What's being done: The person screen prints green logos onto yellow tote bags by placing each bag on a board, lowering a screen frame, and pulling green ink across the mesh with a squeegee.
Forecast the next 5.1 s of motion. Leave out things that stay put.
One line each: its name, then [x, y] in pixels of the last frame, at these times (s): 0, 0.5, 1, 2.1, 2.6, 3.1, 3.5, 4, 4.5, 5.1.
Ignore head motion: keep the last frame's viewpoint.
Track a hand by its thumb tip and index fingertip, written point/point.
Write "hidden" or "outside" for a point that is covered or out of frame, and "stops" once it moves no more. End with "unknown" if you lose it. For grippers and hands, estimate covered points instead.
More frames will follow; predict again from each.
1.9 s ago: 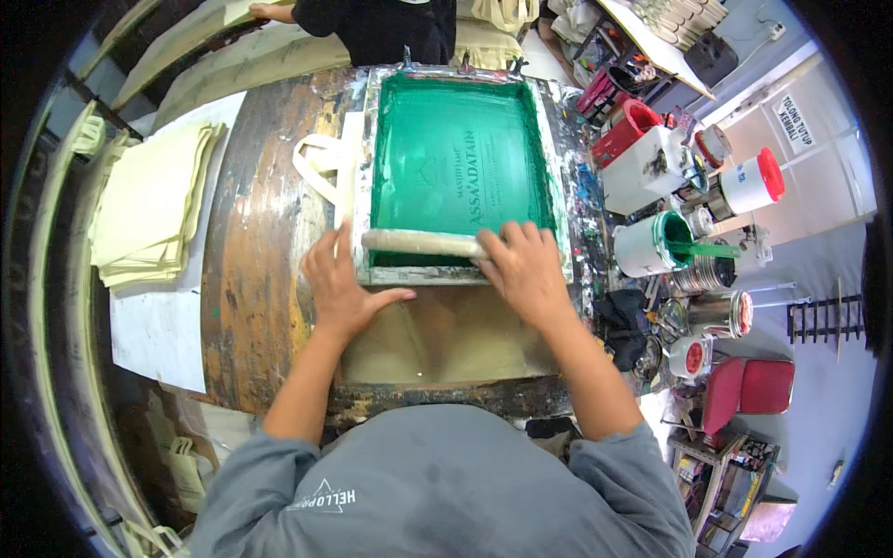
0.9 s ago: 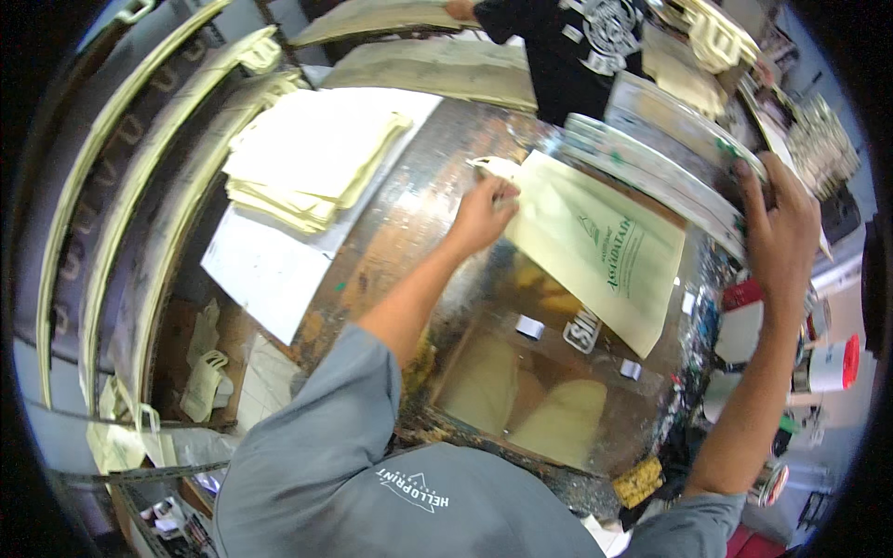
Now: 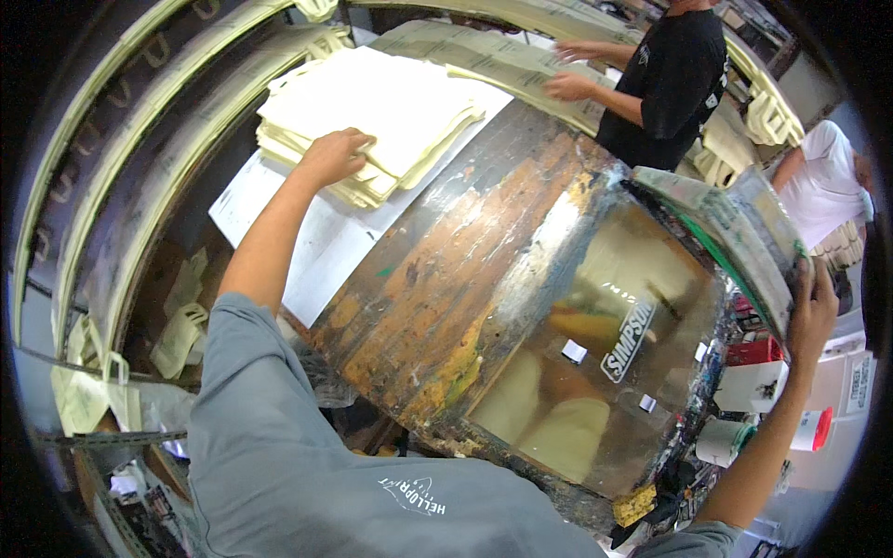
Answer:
screen printing frame with green mesh: [714, 237] [721, 249] [733, 279] [658, 308] [654, 314] [668, 318] [668, 318] [668, 318] [675, 316] [724, 270]
wooden squeegee: [770, 223] [767, 226] [768, 267] [641, 341] [662, 262] [683, 223] [674, 256] [632, 352] [626, 365] [759, 245]
yellow tote bag: hidden [464, 159] [645, 302] [628, 276] [628, 276] [628, 276] [628, 276] [628, 276] [628, 276] [637, 302]
left hand: [360, 157]/[371, 138] [474, 215]/[485, 200] [627, 410]/[649, 359] [563, 371]/[558, 294] [557, 379]/[557, 300] [688, 239]/[694, 187] [677, 267]/[657, 233] [628, 365]/[612, 330] [552, 366]/[548, 309] [569, 284]/[559, 249]
right hand: [805, 264]/[812, 257] [798, 265]/[804, 266] [791, 261]/[790, 300] [652, 384]/[680, 360] [671, 296]/[689, 282] [686, 247]/[702, 229] [680, 288]/[695, 265] [638, 381]/[659, 365] [625, 396]/[657, 381] [777, 271]/[788, 295]

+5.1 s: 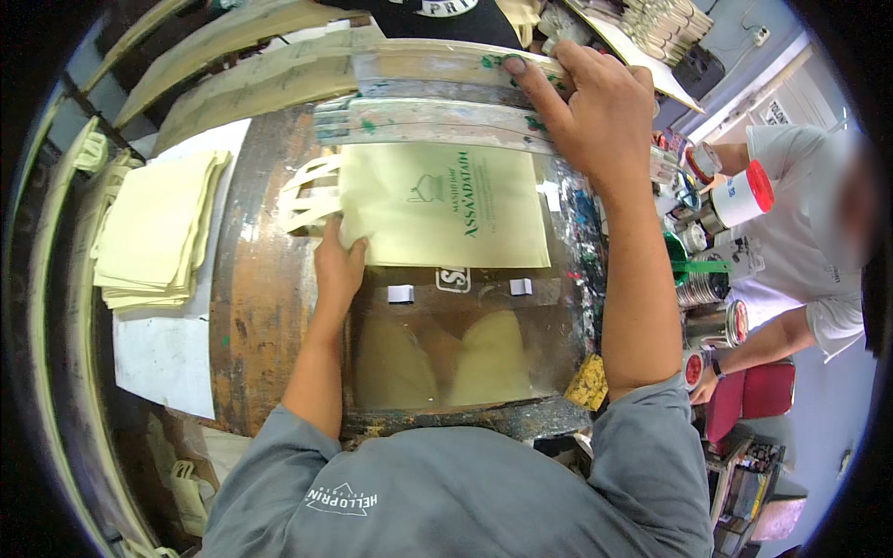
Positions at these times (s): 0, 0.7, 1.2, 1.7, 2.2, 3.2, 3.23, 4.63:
screen printing frame with green mesh: [446, 123] [462, 127] [463, 112] [461, 101] [448, 104] [444, 95] [438, 95] [449, 188]
wooden squeegee: [467, 67] [491, 66] [502, 66] [479, 50] [460, 53] [460, 53] [454, 52] [459, 159]
yellow tote bag: [444, 206] [211, 164] [204, 174] [204, 174] [204, 174] hidden hidden hidden
yellow tote bag: hidden hidden [142, 260] [139, 222] [351, 220] [443, 204] [442, 205] [347, 174]
left hand: [370, 238]/[344, 216] [141, 244]/[125, 233] [168, 281]/[162, 266] [142, 245]/[143, 222] [406, 249]/[416, 232] [540, 319]/[523, 253] [540, 319]/[524, 254] [401, 241]/[354, 182]
right hand: [506, 72]/[564, 85] [559, 75]/[582, 63] [567, 66]/[588, 70] [538, 54]/[572, 49] [511, 49]/[562, 65] [478, 24]/[543, 66] [491, 35]/[548, 62] [504, 181]/[537, 146]

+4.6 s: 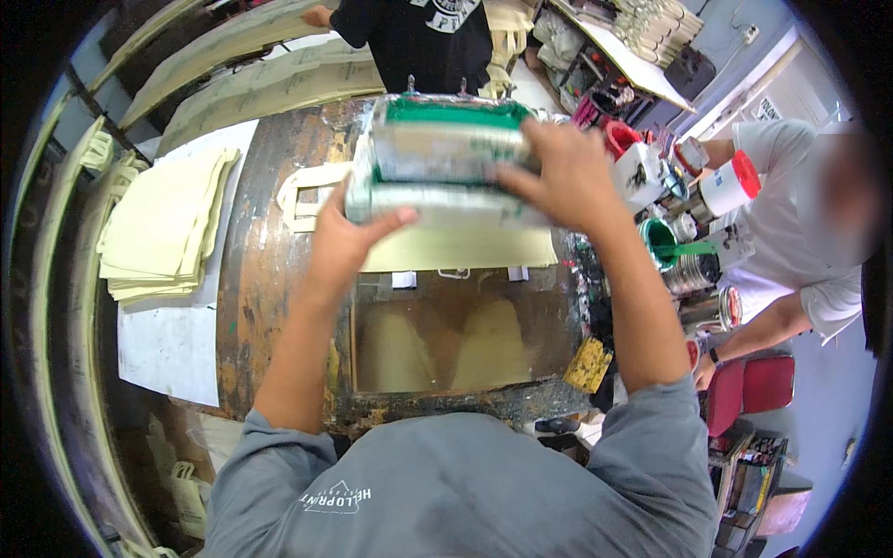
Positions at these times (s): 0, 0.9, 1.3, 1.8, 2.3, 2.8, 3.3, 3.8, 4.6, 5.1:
wooden squeegee: [458, 148] [453, 175] [447, 107] [464, 111] [462, 143] [462, 244] stops
left hand: [405, 223]/[359, 172] [416, 310]/[361, 249] [399, 295]/[350, 238] [459, 110]/[423, 99] [455, 147]/[418, 136] [450, 251]/[413, 236] [450, 253]/[416, 240] [450, 251]/[417, 238] [450, 254]/[416, 244] [436, 297]/[390, 216]
right hand: [500, 166]/[529, 134] [486, 193]/[491, 169] [480, 127]/[480, 99] [488, 129]/[495, 104] [495, 165]/[499, 134] [494, 262]/[508, 236] [493, 260]/[506, 235] [491, 259]/[505, 228] [495, 262]/[505, 233] [505, 264]/[511, 233]

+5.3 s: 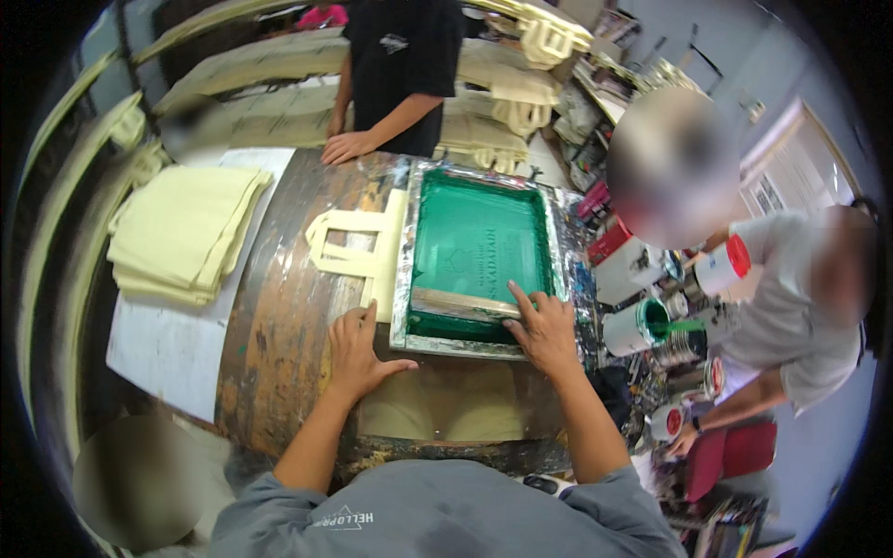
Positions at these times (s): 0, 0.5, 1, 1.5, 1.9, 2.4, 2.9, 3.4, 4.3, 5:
screen printing frame with green mesh: [477, 258] [487, 257] [490, 203] [500, 202] [507, 194] [506, 190] [503, 176] [491, 189] [482, 259] [483, 260]
wooden squeegee: [477, 307] [475, 318] [513, 166] [518, 166] [520, 159] [526, 153] [516, 137] [516, 147] [490, 278] [482, 284]
yellow tote bag: [384, 251] [384, 251] [384, 251] [477, 269] [432, 240] [320, 230] [320, 230] hidden hidden hidden
yellow tote bag: hidden hidden [520, 324] [520, 324] [520, 324] [520, 324] [495, 278] [464, 277] [388, 259] [388, 259]
left hand: [417, 363]/[378, 301] [410, 351]/[387, 307] [407, 301]/[367, 264] [393, 295]/[378, 282] [320, 196]/[308, 183] [465, 358]/[456, 296] [507, 389]/[503, 334] [514, 385]/[504, 332] [434, 357]/[393, 301] [430, 360]/[391, 303]
right hand: [511, 329]/[518, 296] [501, 339]/[515, 313] [540, 176]/[579, 186] [545, 167]/[580, 177] [542, 161]/[575, 165] [550, 158]/[586, 164] [540, 132]/[582, 162] [548, 162]/[582, 170] [521, 308]/[534, 277] [512, 308]/[519, 287]

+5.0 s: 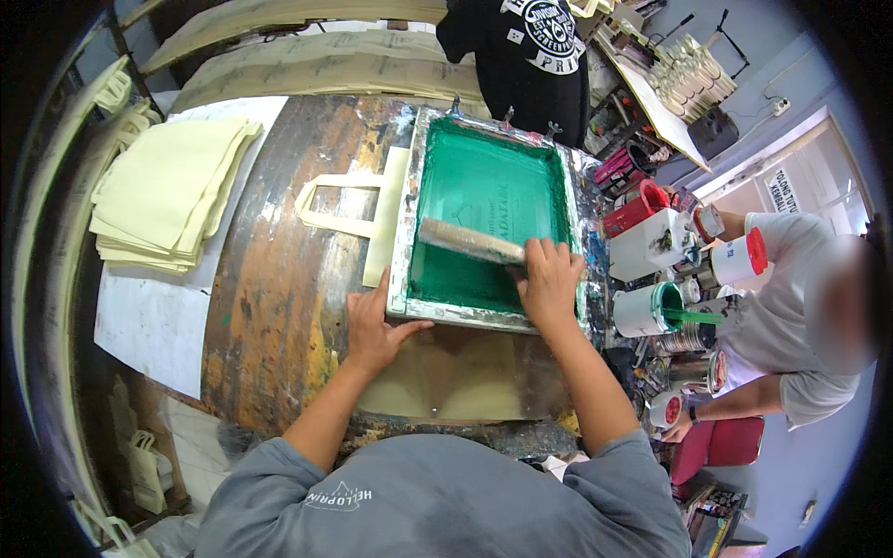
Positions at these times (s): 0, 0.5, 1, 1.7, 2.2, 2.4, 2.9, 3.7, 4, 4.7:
screen printing frame with green mesh: [491, 220] [486, 223] [494, 227] [494, 227] [494, 227] [494, 227] [492, 227] [514, 150] [516, 160] [531, 162]
wooden squeegee: [488, 246] [485, 147] [496, 132] [490, 164] [484, 284] [483, 273] [473, 300] [541, 103] [540, 113] [547, 117]
yellow tote bag: [386, 216] [386, 216] [386, 216] [386, 216] [386, 216] [386, 216] [386, 216] [474, 222] [475, 224] [366, 191]
left hand: [428, 328]/[387, 264] [423, 330]/[382, 266] [447, 246]/[419, 178] [499, 174]/[464, 155] [488, 290]/[455, 272] [488, 297]/[470, 251] [411, 334]/[388, 275] [404, 273]/[366, 247] [388, 243]/[366, 221] [263, 126]/[266, 86]
right hand: [519, 274]/[528, 252] [512, 179]/[519, 150] [523, 156]/[531, 132] [516, 191]/[522, 163] [512, 302]/[522, 278] [510, 294]/[521, 271] [501, 321]/[510, 292] [577, 123]/[608, 124] [571, 123]/[607, 131] [579, 120]/[611, 130]

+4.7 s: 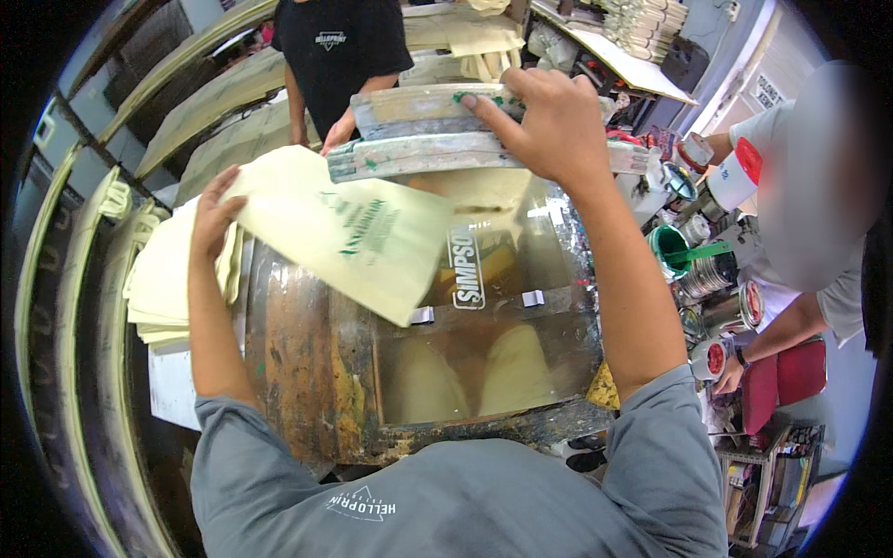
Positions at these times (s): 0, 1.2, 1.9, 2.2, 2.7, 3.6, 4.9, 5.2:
screen printing frame with green mesh: [453, 156] [440, 146] [441, 149] [440, 147] [452, 134] [440, 159] [438, 147] [445, 144]
wooden squeegee: [446, 112] [471, 95] [457, 99] [451, 104] [448, 91] [434, 110] [434, 96] [439, 97]
yellow tote bag: [349, 230] [355, 56] [355, 56] [355, 56] [355, 56] hidden hidden hidden
small bunch of yellow tote bags: hidden [174, 270] [175, 263] [184, 259] [182, 244] [436, 230] [448, 227] [456, 230]
left hand: [243, 203]/[236, 169] [210, 305]/[192, 298] [199, 306]/[192, 289] [197, 308]/[190, 282] [175, 265]/[178, 247] [482, 290]/[477, 259] [506, 314]/[495, 264] [512, 325]/[498, 274]
right hand: [472, 102]/[516, 95] [506, 96]/[539, 87] [496, 105]/[530, 90] [486, 108]/[526, 102] [478, 89]/[520, 81] [456, 105]/[504, 100] [462, 94]/[503, 82] [459, 85]/[512, 105]

